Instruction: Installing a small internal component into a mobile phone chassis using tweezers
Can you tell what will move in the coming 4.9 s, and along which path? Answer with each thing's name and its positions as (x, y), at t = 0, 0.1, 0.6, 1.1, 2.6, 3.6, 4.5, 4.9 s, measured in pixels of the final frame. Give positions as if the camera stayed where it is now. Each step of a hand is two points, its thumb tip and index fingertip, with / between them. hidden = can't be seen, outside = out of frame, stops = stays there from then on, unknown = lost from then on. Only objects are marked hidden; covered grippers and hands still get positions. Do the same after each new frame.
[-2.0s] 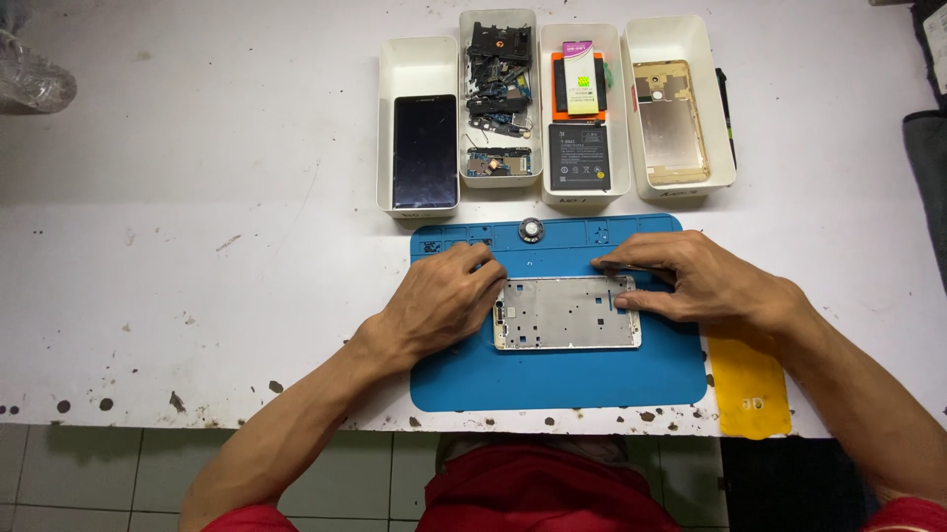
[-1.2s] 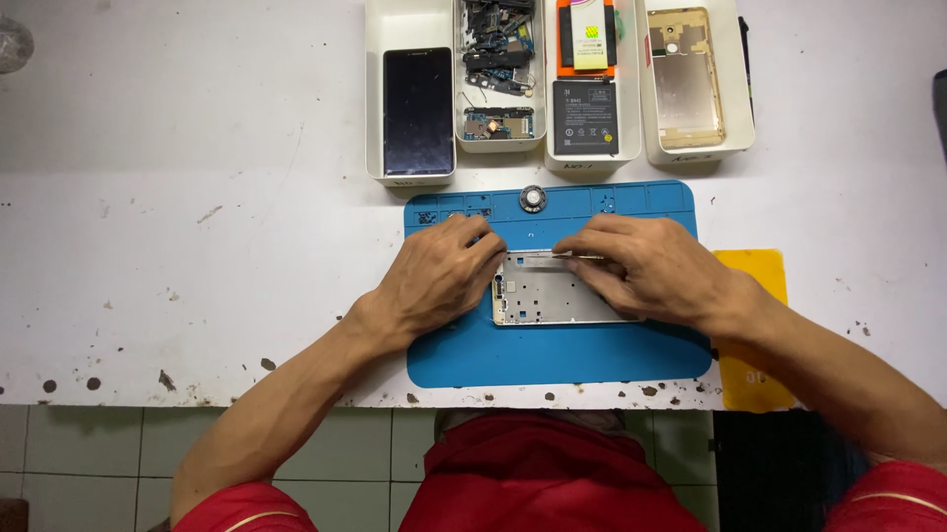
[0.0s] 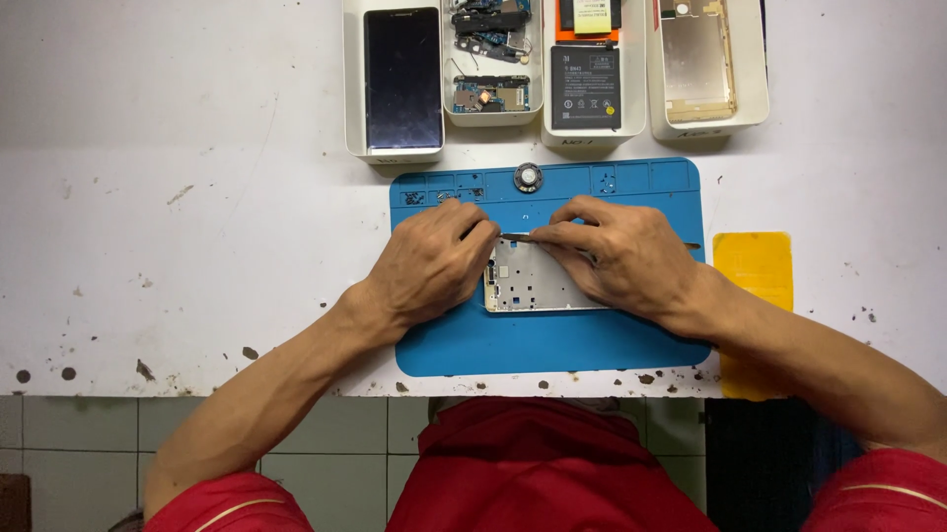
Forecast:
metal tweezers: (583, 242) (582, 242) (584, 243) (582, 242) (578, 241) (579, 242) (621, 233) (621, 232)
left hand: (492, 230)/(481, 246) (491, 229)/(482, 245) (489, 230)/(480, 246) (489, 230)/(480, 246) (483, 229)/(471, 251) (487, 230)/(476, 248) (484, 225)/(474, 229) (495, 243)/(501, 219)
right hand: (547, 232)/(538, 239) (550, 233)/(538, 240) (551, 234)/(542, 239) (548, 233)/(539, 238) (539, 235)/(532, 240) (540, 236)/(531, 241) (584, 230)/(575, 229) (586, 226)/(577, 228)

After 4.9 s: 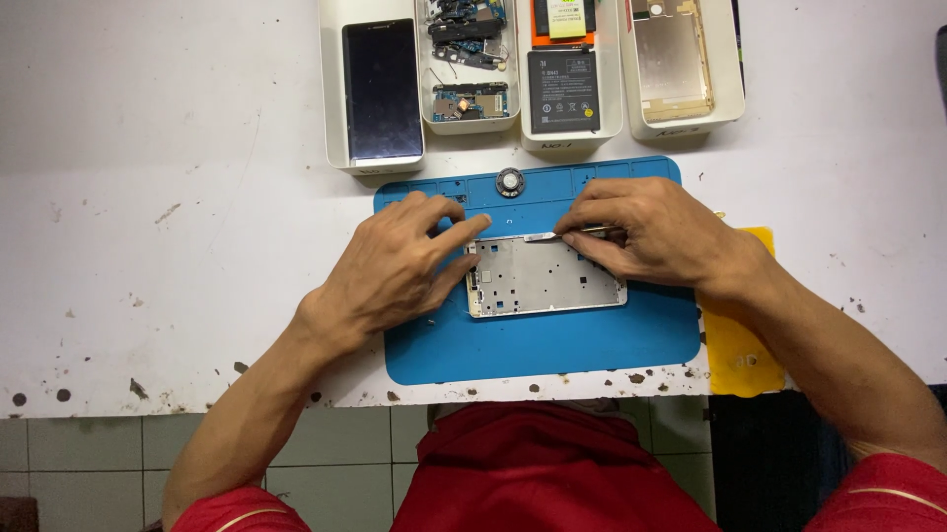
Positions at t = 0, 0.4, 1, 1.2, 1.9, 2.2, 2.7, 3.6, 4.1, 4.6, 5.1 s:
metal tweezers: (601, 233) (597, 236) (598, 237) (589, 240) (580, 241) stops
left hand: (477, 249)/(482, 225) (475, 251)/(482, 243) (474, 253)/(484, 247) (475, 252)/(483, 246) (475, 254)/(481, 245) (474, 254)/(481, 237) (474, 254)/(480, 241) (475, 252)/(470, 244) (472, 246)/(468, 247) (466, 242)/(455, 246) (470, 241)/(469, 229)
right hand: (567, 229)/(558, 231) (568, 230)/(560, 231) (572, 235)/(568, 236) (558, 237)/(554, 238) (552, 238)/(548, 236) (545, 239)/(538, 237) (547, 233)/(543, 236) (541, 241)/(536, 237) (544, 236)/(534, 234) (538, 238)/(533, 235) (542, 237)/(539, 240)

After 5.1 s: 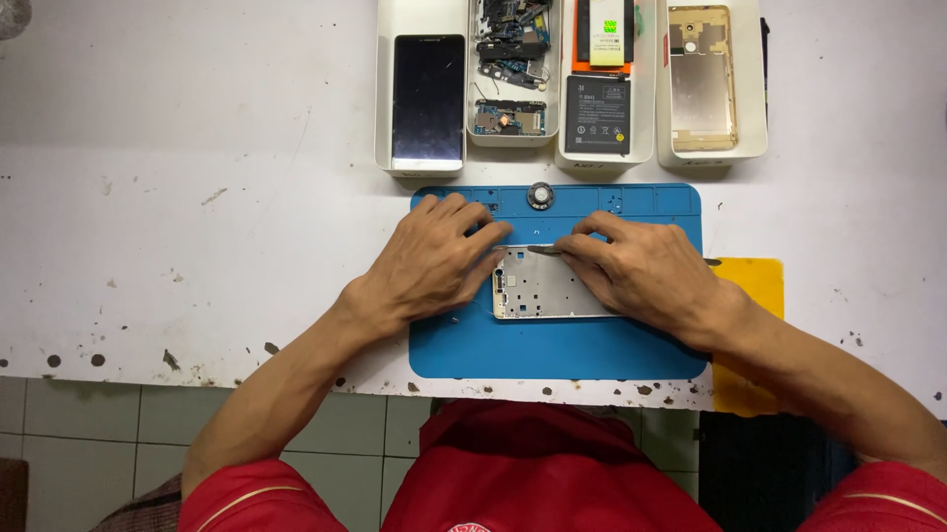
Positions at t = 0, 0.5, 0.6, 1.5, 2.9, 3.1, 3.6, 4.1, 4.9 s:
metal tweezers: (601, 256) (588, 254) (588, 251) (582, 254) (581, 257) (579, 256) (574, 255) (577, 257) (572, 250)
left hand: (502, 246)/(501, 236) (498, 248)/(492, 250) stops
right hand: (571, 249)/(567, 252) (551, 249)/(551, 252) (551, 252)/(553, 253) (550, 250)/(544, 253) (549, 252)/(547, 253) (546, 252)/(545, 255) (540, 254)/(540, 253) (544, 255)/(544, 257) (540, 254)/(538, 250)

